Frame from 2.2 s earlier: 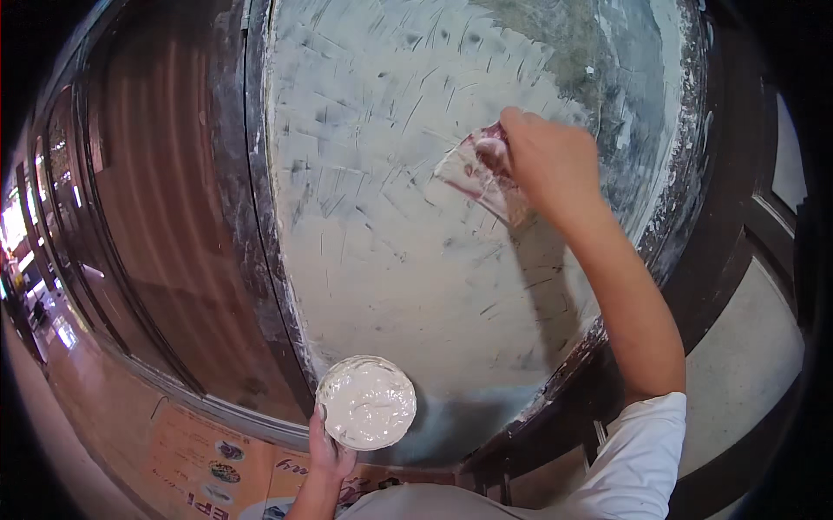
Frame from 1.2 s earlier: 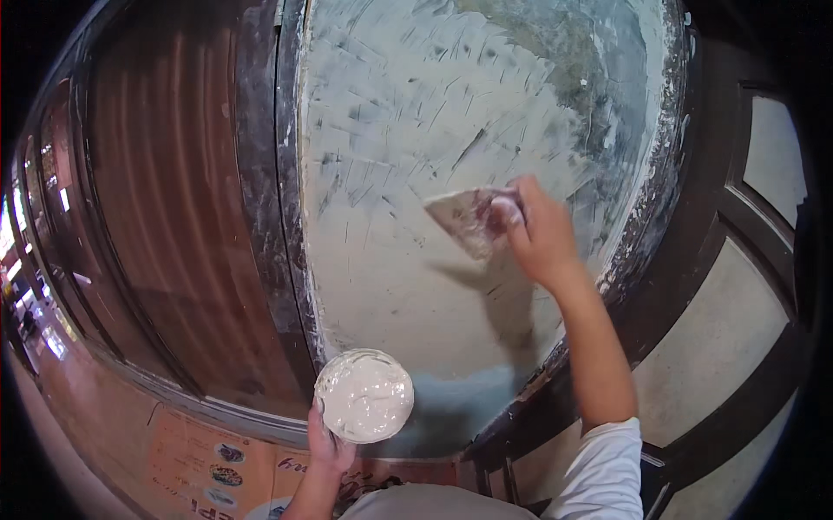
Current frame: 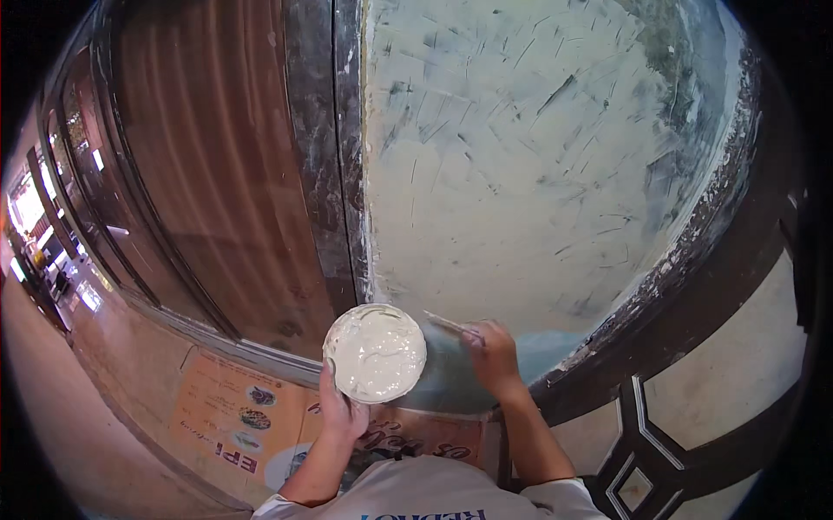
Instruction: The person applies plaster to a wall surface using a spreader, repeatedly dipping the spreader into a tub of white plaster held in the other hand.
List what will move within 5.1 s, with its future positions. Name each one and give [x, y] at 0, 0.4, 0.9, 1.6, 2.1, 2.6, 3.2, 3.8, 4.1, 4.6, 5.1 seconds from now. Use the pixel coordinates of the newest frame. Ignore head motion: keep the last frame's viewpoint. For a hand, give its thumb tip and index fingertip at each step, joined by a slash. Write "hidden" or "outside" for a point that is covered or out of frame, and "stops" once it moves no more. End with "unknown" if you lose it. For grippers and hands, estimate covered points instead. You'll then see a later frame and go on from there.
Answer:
round tub of white plaster: [375, 354] [384, 361] [373, 352] [358, 328] [361, 338] [360, 345] [361, 354] [368, 364] [374, 375] [361, 417] [311, 402]
red plaster-smeared spreader: [454, 326] [444, 351] [472, 348] [444, 334] [423, 325] [436, 329] [414, 327] [437, 346] [451, 342] [409, 325] [413, 292]
left hand: [325, 358]/[351, 338] [332, 356]/[359, 339] [325, 348]/[352, 330] [313, 343]/[347, 324] [309, 344]/[340, 325] [380, 368]/[372, 331] [323, 350]/[348, 328] [327, 360]/[360, 338] [331, 375]/[362, 348] [320, 421]/[342, 391] [271, 403]/[294, 375]
right hand: [471, 343]/[462, 327] [454, 328]/[440, 319] [487, 335]/[480, 321] [456, 318]/[455, 312] [441, 313]/[439, 308] [454, 315]/[451, 309] [426, 311]/[421, 306] [452, 348]/[456, 329] [463, 349]/[467, 332] [423, 336]/[424, 323] [433, 303]/[436, 295]

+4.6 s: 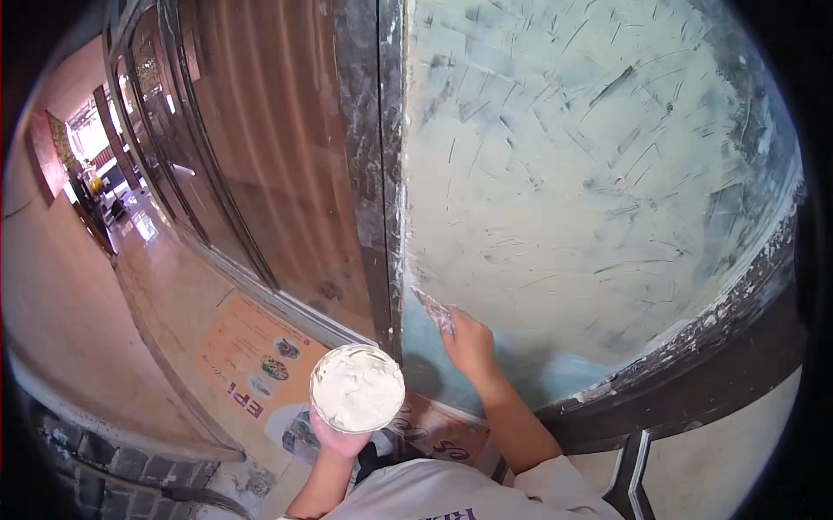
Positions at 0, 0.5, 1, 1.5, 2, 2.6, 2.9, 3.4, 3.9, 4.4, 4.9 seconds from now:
round tub of white plaster: [357, 389] [313, 361] [306, 347] [307, 345] [311, 344] [328, 348] [356, 353] [426, 354] [472, 359] [464, 344] [452, 338]
red plaster-smeared spreader: [433, 311] [443, 278] [437, 292] [468, 281] [467, 282] [590, 311] [605, 320] [546, 333] [557, 345] [555, 338] [593, 333]
left hand: [316, 381]/[346, 358] [275, 352]/[305, 331] [269, 333]/[304, 319] [268, 326]/[306, 314] [275, 327]/[309, 317] [294, 331]/[328, 319] [317, 336]/[352, 324] [384, 350]/[421, 329] [422, 342]/[469, 325] [413, 324]/[461, 305] [412, 312]/[457, 300]
right hand: [444, 325]/[449, 312] [460, 294]/[465, 287] [454, 300]/[462, 293] [471, 291]/[479, 289] [470, 295]/[485, 292] [582, 320]/[584, 315] [605, 331]/[608, 325] [563, 342]/[563, 328] [573, 338]/[562, 316] [576, 349]/[574, 335] [596, 347]/[595, 339]

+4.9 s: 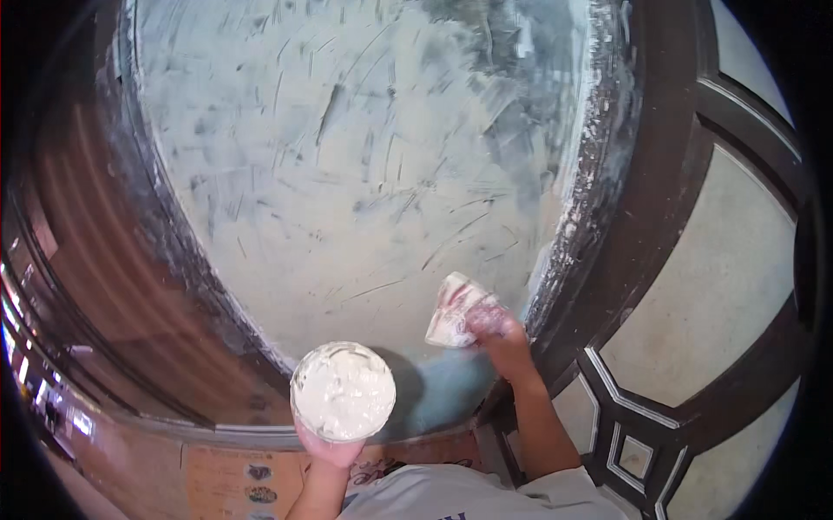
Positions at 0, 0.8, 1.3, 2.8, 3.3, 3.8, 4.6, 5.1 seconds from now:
round tub of white plaster: [342, 393] [335, 399] [353, 391] [355, 377] [358, 381] [361, 383] [358, 375] [359, 350]
red plaster-smeared spreader: [463, 313] [502, 216] [510, 212] [518, 141] [544, 236] [514, 211] [507, 265] [418, 315]
left hand: [296, 390]/[325, 360] [290, 400]/[318, 370] [306, 392]/[335, 364] [311, 374]/[341, 348] [314, 384]/[341, 356] [318, 385]/[344, 358] [313, 374]/[341, 348] [301, 352]/[340, 320]
right hand: [473, 323]/[470, 317] [526, 226]/[525, 214] [529, 222]/[523, 209] [533, 188]/[517, 150] [566, 249]/[568, 234] [534, 221]/[537, 214] [534, 272]/[534, 262] [446, 331]/[440, 313]

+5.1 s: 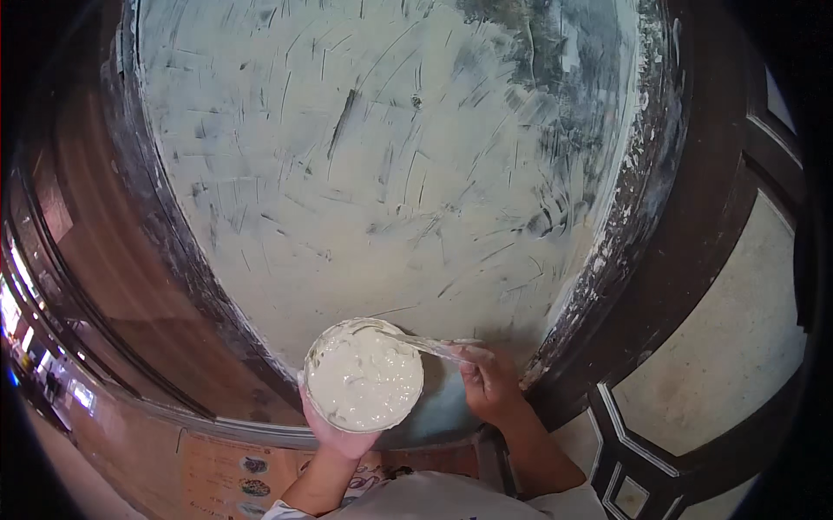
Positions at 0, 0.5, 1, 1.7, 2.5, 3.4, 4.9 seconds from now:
round tub of white plaster: [364, 374] [371, 390] [395, 399] [394, 405] [390, 395] [379, 398] hidden
red plaster-smeared spreader: [429, 346] [452, 355] [467, 358] [479, 364] [475, 351] [462, 378] [519, 248]
left hand: [303, 372]/[346, 341] [304, 391]/[348, 355] [325, 398]/[370, 365] [326, 400]/[371, 370] [329, 396]/[370, 364] [315, 403]/[359, 367] unknown
right hand: [457, 364]/[453, 346] [479, 378]/[463, 364] [487, 327]/[478, 309] [487, 335]/[479, 323] [483, 369]/[475, 355] [475, 353]/[459, 328] [548, 266]/[548, 254]

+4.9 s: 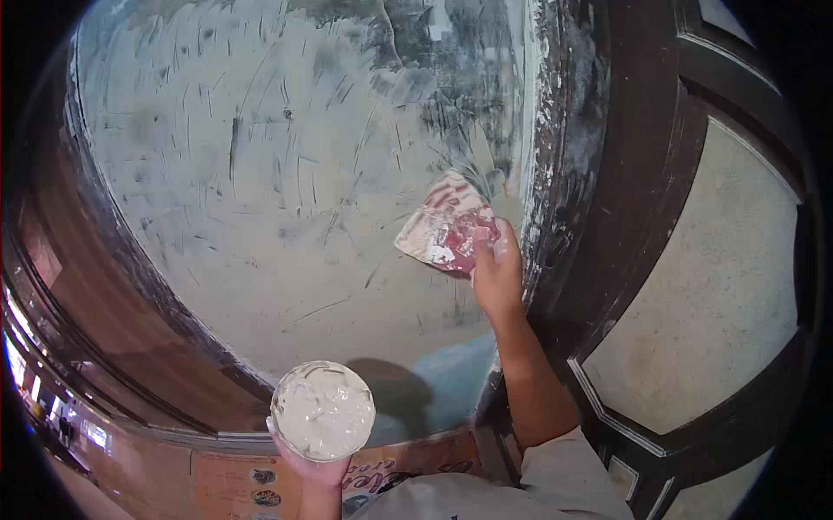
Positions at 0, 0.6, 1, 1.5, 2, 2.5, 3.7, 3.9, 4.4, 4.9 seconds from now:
round tub of white plaster: hidden [334, 415] [333, 420] [332, 423] [332, 418] hidden [343, 421] [345, 419] [337, 416] [319, 399]
red plaster-smeared spreader: [449, 229] [465, 286] [449, 273] [439, 292] [437, 261] [434, 243] [472, 310] [469, 266] [456, 310] [414, 335]
right hand: [482, 243]/[483, 231] [485, 287]/[486, 274] [469, 282]/[472, 269] [465, 294]/[464, 282] [464, 275]/[466, 260] [473, 250]/[473, 236] [497, 308]/[488, 300] [496, 284]/[491, 275] [481, 320]/[474, 311] [432, 335]/[435, 320]

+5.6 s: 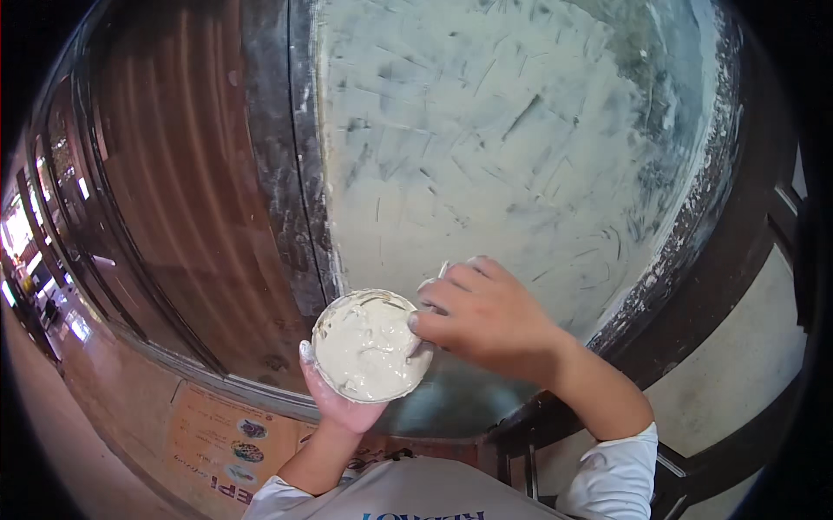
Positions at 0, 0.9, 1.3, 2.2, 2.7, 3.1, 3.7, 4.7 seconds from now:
round tub of white plaster: [372, 346] [346, 342] [353, 345] stops
red plaster-smeared spreader: [427, 312] [386, 290] [373, 289] [352, 348] [357, 340] [358, 339] [353, 335] [366, 304]
left hand: [302, 340]/[357, 305] [281, 336]/[334, 304] [289, 337]/[333, 305] [293, 342]/[334, 308] unknown
right hand: [440, 335]/[434, 329] [400, 342]/[387, 340] [383, 343]/[377, 340] [375, 346]/[364, 339] [372, 325]/[360, 318] [378, 324]/[361, 317] [371, 324]/[359, 314] [389, 309]/[376, 293]

